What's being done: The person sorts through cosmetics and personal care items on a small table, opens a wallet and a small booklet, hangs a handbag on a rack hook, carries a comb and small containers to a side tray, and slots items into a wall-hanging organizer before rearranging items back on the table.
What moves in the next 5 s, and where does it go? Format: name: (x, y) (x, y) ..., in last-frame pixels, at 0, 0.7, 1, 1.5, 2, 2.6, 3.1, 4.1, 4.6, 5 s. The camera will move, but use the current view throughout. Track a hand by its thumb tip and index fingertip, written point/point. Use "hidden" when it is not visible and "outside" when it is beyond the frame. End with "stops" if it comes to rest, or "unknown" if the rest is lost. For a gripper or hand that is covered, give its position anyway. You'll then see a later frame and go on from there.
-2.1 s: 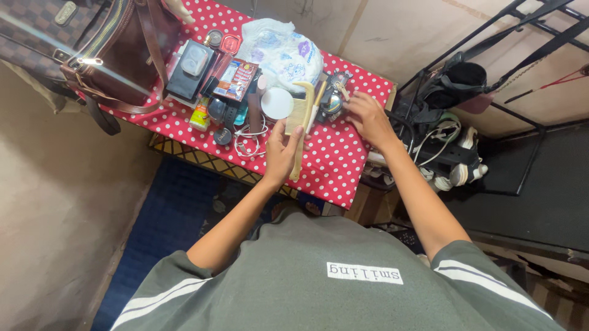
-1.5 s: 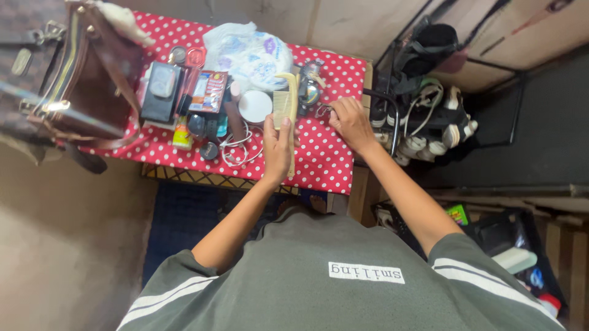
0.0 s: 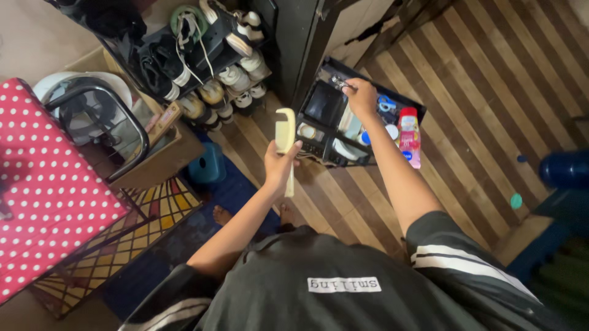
cream plastic comb: (287, 140) (290, 124) (309, 92) (346, 72) (355, 80) (349, 79) (362, 73) hidden hidden hidden
small metal clip: (341, 84) (330, 78) hidden hidden hidden hidden hidden hidden hidden hidden
left hand: (298, 143)/(292, 142) (289, 125)/(292, 124) (313, 97)/(314, 94) (355, 85)/(355, 85) (334, 101)/(333, 97) (325, 104)/(326, 102) (309, 112)/(313, 107) outside outside outside
right hand: (345, 90)/(347, 84) (339, 85)/(336, 77) (338, 87)/(335, 86) (368, 85)/(368, 73) (377, 83)/(369, 80) (369, 81)/(367, 83) (380, 68)/(380, 61) outside outside outside

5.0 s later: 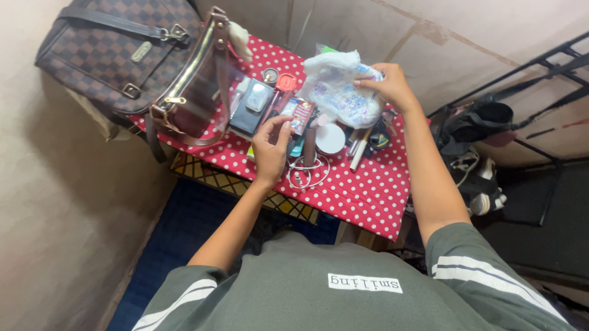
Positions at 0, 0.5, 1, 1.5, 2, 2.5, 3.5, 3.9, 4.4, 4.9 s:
white diaper with green wipes pack: (342, 88) (368, 81) (438, 153) (463, 304) outside outside (457, 311) (457, 296) stops
left hand: (288, 124)/(292, 118) (319, 130)/(323, 127) (385, 163)/(399, 154) (440, 294)/(439, 291) outside outside/(456, 315) (448, 317)/(454, 305) (437, 319)/(444, 310) (402, 313)/(404, 309) (348, 248)/(341, 260)
right hand: (358, 84)/(362, 80) (391, 83)/(398, 76) (464, 175)/(456, 165) outside/(479, 321) outside outside (454, 323)/outside (453, 323)/(471, 330) (424, 317)/(424, 311) (398, 255)/(390, 247)

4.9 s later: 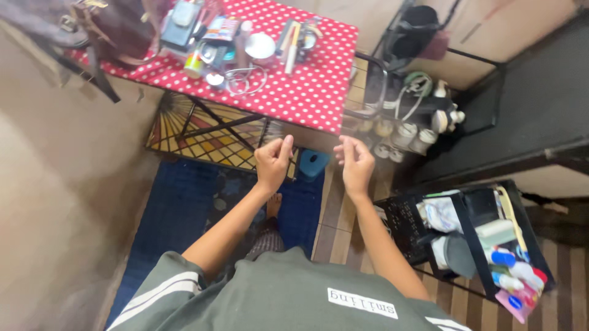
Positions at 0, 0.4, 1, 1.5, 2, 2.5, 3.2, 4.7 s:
black wallet with beige strap: (290, 41) (290, 41) (290, 41) (292, 44) (301, 58) (283, 19) (277, 44) (467, 212)
white and gold cosmetic pen: (293, 49) (293, 49) (293, 49) (295, 69) (317, 85) (311, 87) (300, 89) (300, 89)
sunglasses and keychain bunch: (310, 39) (310, 39) (310, 39) (305, 37) (323, 61) (314, 57) (300, 64) (300, 64)
left hand: (290, 136)/(289, 155) (265, 71)/(268, 63) (274, 34)/(276, 25) (279, 40)/(279, 27) (304, 55)/(281, 28) (285, 21)/outside (282, 32)/(262, 11) (450, 213)/(465, 197)
right hand: (347, 140)/(341, 138) (308, 68)/(323, 58) (284, 50)/(305, 23) (290, 50)/(311, 28) (313, 72)/(329, 55) (288, 78)/(315, 51) (315, 77)/(330, 66) (467, 225)/(480, 224)

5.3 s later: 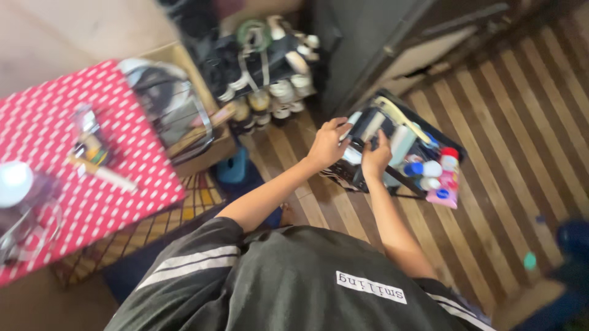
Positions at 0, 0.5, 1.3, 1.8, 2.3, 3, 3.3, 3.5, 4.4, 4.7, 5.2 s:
white and gold cosmetic pen: (103, 173) (103, 173) (98, 136) (91, 167) (30, 217) (19, 242) outside outside outside outside outside
dark red lip pencil: hidden hidden (82, 151) (69, 168) (39, 205) (6, 249) outside outside outside outside outside
left hand: (348, 140)/(351, 124) (152, 145)/(142, 137) (89, 165)/(69, 156) (72, 190)/(68, 178) (45, 226)/(58, 210) (27, 252)/(49, 234) (8, 307)/(21, 284) outside outside outside outside
right hand: (367, 142)/(379, 129) (181, 132)/(178, 125) (111, 139)/(113, 127) (78, 143)/(85, 147) (6, 204)/(14, 202) outside outside outside outside outside unknown

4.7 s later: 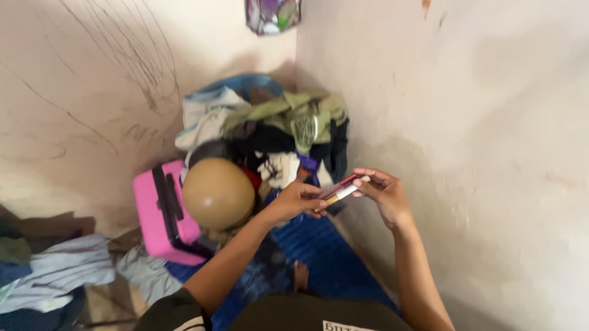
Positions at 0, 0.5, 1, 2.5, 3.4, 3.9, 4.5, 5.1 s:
white and gold cosmetic pen: (342, 194) (328, 49) outside hidden outside hidden hidden hidden
dark red lip pencil: (338, 187) (318, 45) outside hidden hidden hidden hidden hidden
left hand: (325, 203)/(330, 199) (307, 65)/(313, 59) outside outside (322, 15)/(323, 8) (387, 166)/(394, 170) outside outside
right hand: (358, 181)/(355, 170) (332, 36)/(331, 25) outside outside outside (424, 183)/(418, 185) outside unknown

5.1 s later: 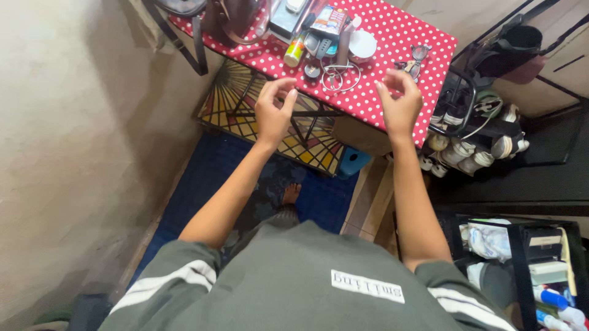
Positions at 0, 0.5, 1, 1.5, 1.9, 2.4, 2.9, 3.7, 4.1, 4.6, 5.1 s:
round jar with white lid: (362, 44) (356, 55) (361, 63) (406, 75) (462, 174) (516, 279) (476, 270) outside (556, 306) (541, 304) (543, 304)
left hand: (294, 92)/(294, 83) (301, 44)/(300, 36) (295, 11)/outside (402, 54)/(396, 39) (472, 157)/(478, 155) (535, 270)/(534, 265) (485, 263)/(484, 259) (531, 272)/(526, 271) (530, 278)/(531, 275) (525, 276)/(525, 273) (530, 276)/(531, 272)
right hand: (379, 85)/(388, 74) (354, 65)/(369, 40) (358, 66)/(373, 37) (401, 77)/(432, 47) (484, 174)/(501, 170) (538, 290)/(540, 286) (496, 278)/(490, 274) outside (562, 314)/(573, 309) (546, 310)/(554, 306) (559, 311)/(558, 302)

